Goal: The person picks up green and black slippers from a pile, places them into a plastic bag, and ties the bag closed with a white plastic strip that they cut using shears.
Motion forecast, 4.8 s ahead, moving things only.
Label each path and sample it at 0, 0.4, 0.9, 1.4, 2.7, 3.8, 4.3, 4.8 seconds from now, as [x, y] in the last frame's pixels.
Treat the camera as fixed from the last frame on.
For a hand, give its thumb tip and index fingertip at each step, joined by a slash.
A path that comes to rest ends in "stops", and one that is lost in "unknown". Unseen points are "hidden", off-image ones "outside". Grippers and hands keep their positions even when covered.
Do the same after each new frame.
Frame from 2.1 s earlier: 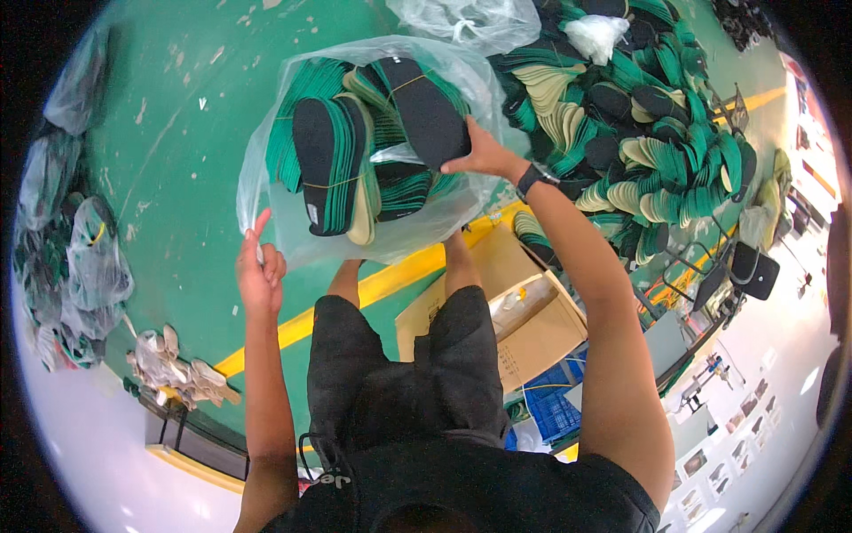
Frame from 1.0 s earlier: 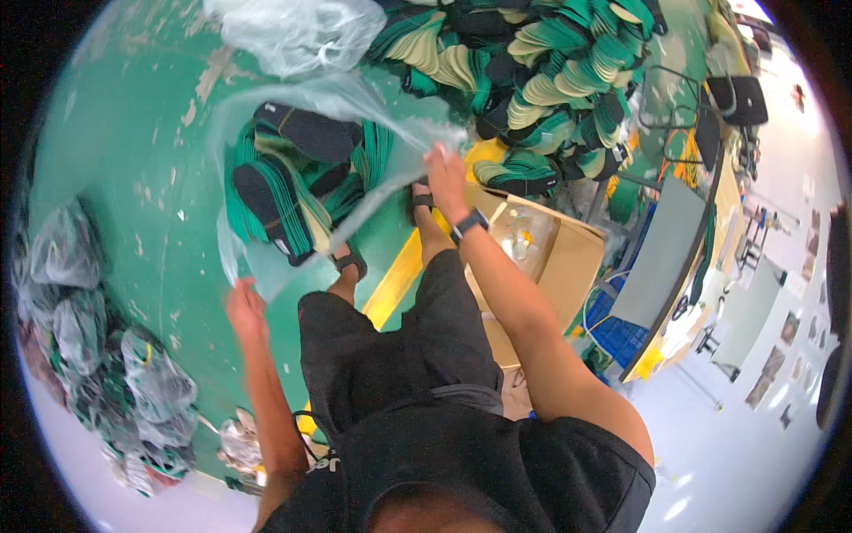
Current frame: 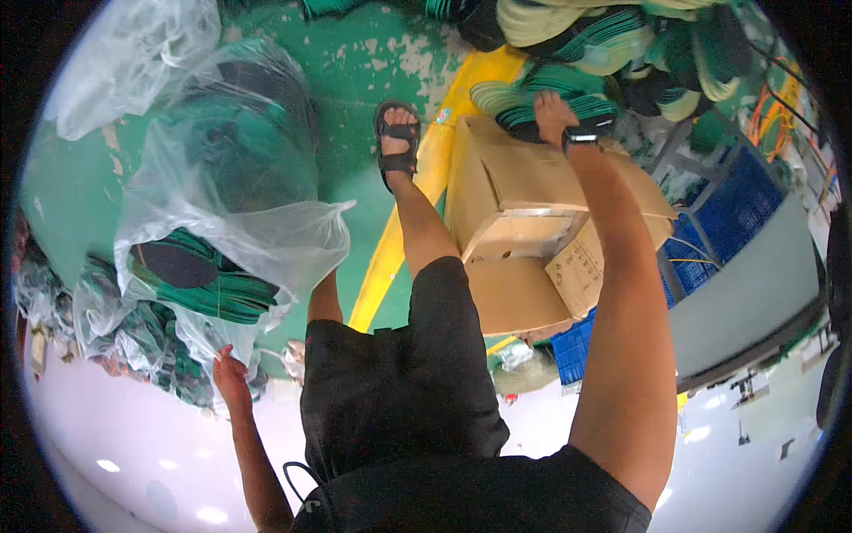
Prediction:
large clear plastic bag of insoles: [229, 200] [225, 206] [247, 225] [195, 310] [194, 338] [217, 249] [226, 189] [227, 192]
bundle of green, beige and black insoles: [532, 107] [516, 111] [453, 83] [147, 475] [251, 283] stops
left hand: [223, 353]/[230, 349] [221, 350]/[228, 339] [211, 370]/[217, 350] [203, 375]/[205, 350] [206, 381]/[218, 379] [214, 361]/[219, 355] [225, 268]/[219, 262] [220, 274]/[215, 265]
right hand: [540, 110]/[539, 96] [543, 123]/[530, 93] [447, 126]/[466, 73] [263, 435]/[168, 453] [259, 297]/[283, 276] [378, 161]/[387, 162] [568, 134]/[589, 113] [553, 118]/[573, 82]

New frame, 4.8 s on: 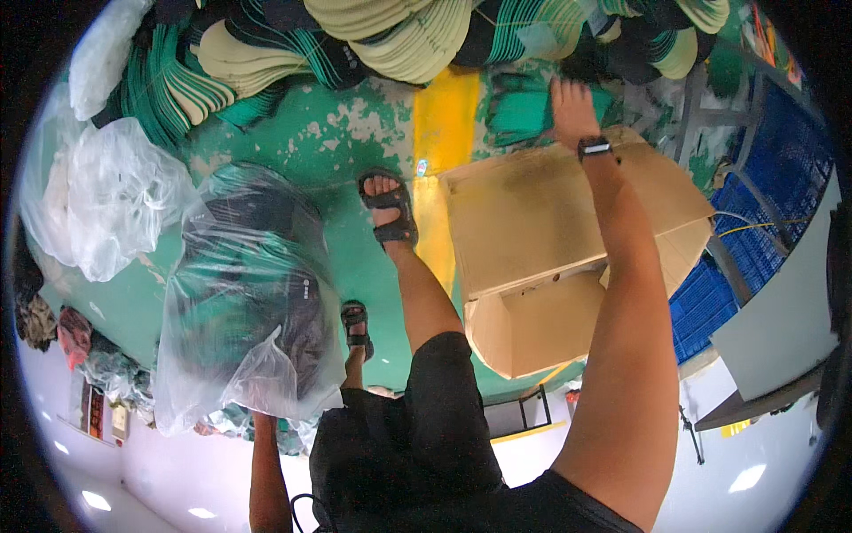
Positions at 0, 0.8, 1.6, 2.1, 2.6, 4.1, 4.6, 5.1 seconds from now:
large clear plastic bag of insoles: [250, 300] [243, 331] [232, 426] [236, 392] [246, 342] [246, 370] [238, 430] [241, 426]
bundle of green and black insoles: [546, 109] [383, 191] [213, 397] [214, 438] [214, 438] [214, 438] [261, 398] [262, 397]
thick bundle of black and green insoles: hidden hidden hidden hidden hidden [128, 464] [215, 405] [215, 405]
left hand: [262, 371]/[258, 363] [271, 408]/[268, 398] [266, 450]/[259, 434] [261, 439]/[258, 426] [262, 416]/[271, 407] [265, 443]/[271, 427] [269, 448]/[269, 434] [273, 447]/[272, 437]
right hand: [552, 127]/[558, 75] [415, 218]/[455, 150] [223, 382]/[189, 363] [278, 365]/[287, 352] [343, 335]/[401, 271] outside/[152, 503] [287, 415]/[254, 394] [287, 414]/[256, 386]

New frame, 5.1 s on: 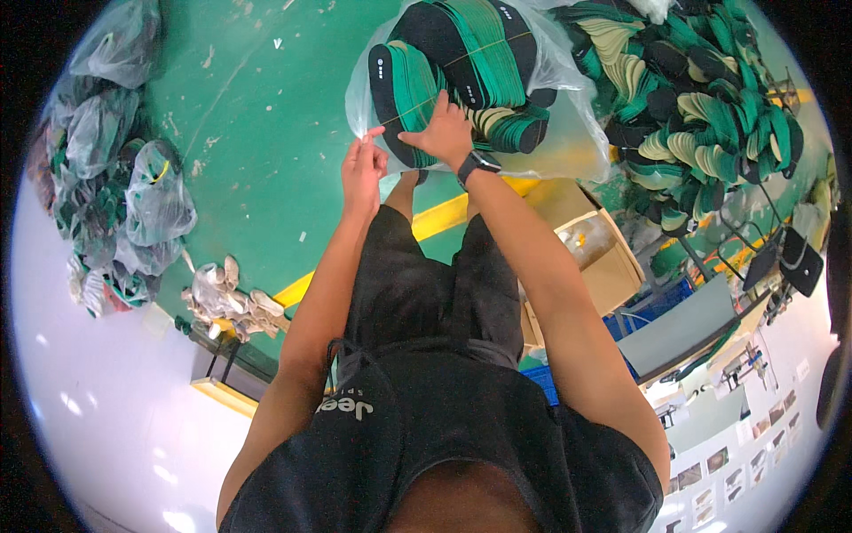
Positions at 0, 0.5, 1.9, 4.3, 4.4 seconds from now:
large clear plastic bag of insoles: [469, 87] [467, 89] [462, 117] [133, 124] [134, 125]
bundle of green and black insoles: [407, 101] [412, 114] [96, 177] stops
left hand: [367, 137]/[381, 131] [377, 139]/[389, 128] [406, 196]/[408, 208] [110, 200]/[112, 197] [111, 197]/[113, 194]
right hand: [405, 138]/[448, 94] [402, 153]/[432, 110] [546, 172]/[549, 182] [116, 104]/[118, 99] [114, 100]/[116, 95]

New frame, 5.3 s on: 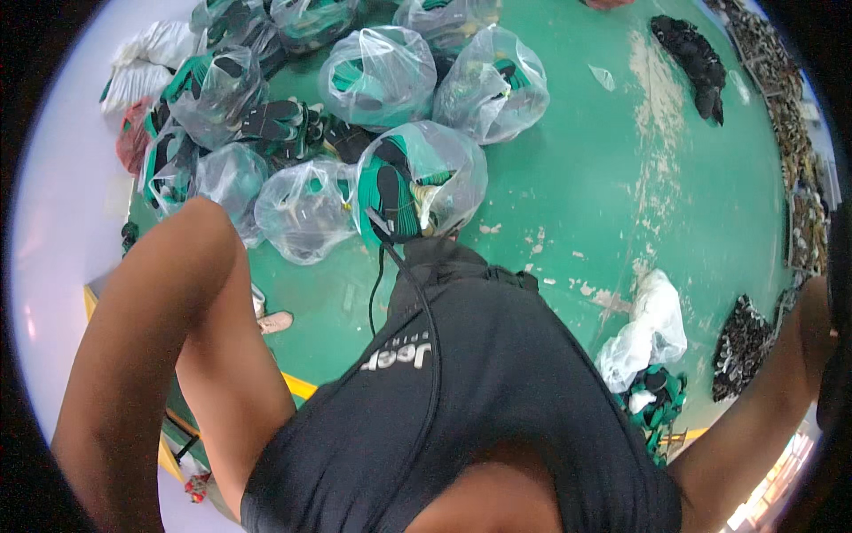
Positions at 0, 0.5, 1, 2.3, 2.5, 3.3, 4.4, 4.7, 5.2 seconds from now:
empty knotted translucent plastic bag: [628, 353] [628, 353] [628, 353] [628, 353] [628, 353] [624, 363] [651, 508] [657, 501] [658, 489]

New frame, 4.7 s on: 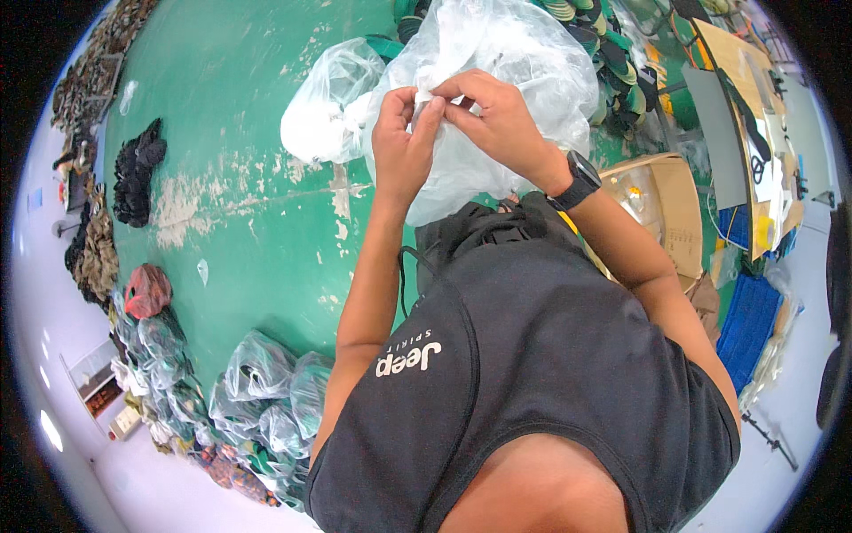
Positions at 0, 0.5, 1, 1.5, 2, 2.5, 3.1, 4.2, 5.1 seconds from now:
empty knotted translucent plastic bag: [482, 107] [443, 133] [470, 133] [477, 112] [473, 105] [486, 96] [493, 74] [552, 117] [607, 61]
black shears: [759, 167] [759, 167] [759, 167] [759, 167] [759, 167] [759, 167] hidden [767, 171] [695, 90]
left hand: [436, 100]/[423, 93] [411, 107]/[407, 104] [411, 110]/[409, 106] [380, 87]/[397, 91] [422, 88]/[421, 89] [419, 69]/[427, 67] [459, 59]/[457, 43] [526, 113]/[519, 119] [598, 38]/[592, 37]
right hand: [444, 106]/[442, 96] [424, 96]/[419, 87] [429, 93]/[444, 104] [428, 94]/[418, 70] [455, 81]/[459, 72] [430, 86]/[433, 76] [468, 66]/[471, 55] [750, 173]/[753, 187] [669, 122]/[645, 91]

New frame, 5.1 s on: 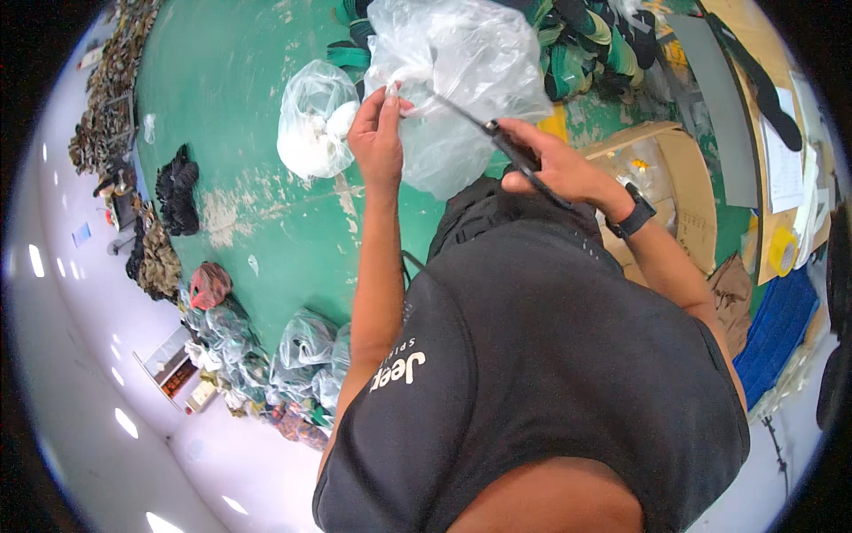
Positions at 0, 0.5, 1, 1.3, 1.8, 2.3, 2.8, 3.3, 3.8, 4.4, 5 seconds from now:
empty knotted translucent plastic bag: [455, 87] [442, 100] [415, 123] [423, 133] [449, 116] [439, 155] [466, 161] [485, 197] [523, 142] [552, 120] [445, 217]
black shears: [506, 144] [412, 164] [417, 166] [418, 170] [568, 136] [765, 175] [768, 190] stops
left hand: [392, 96]/[397, 89] [374, 129]/[352, 123] [386, 137]/[364, 135] [384, 147]/[363, 151] [382, 137]/[376, 126] [412, 140]/[409, 137] [446, 183]/[442, 172] [466, 245]/[470, 237] [466, 295]/[472, 295] [455, 281]/[459, 281] [442, 246]/[440, 233]
right hand: [505, 180]/[497, 123] [444, 176]/[445, 131] [438, 179]/[439, 153] [440, 185]/[432, 156] [559, 141]/[555, 132] [757, 179]/[770, 191] [503, 171]/[506, 162] [467, 235]/[472, 226] [545, 195]/[554, 185] [498, 134]/[502, 133] [438, 282]/[436, 278]

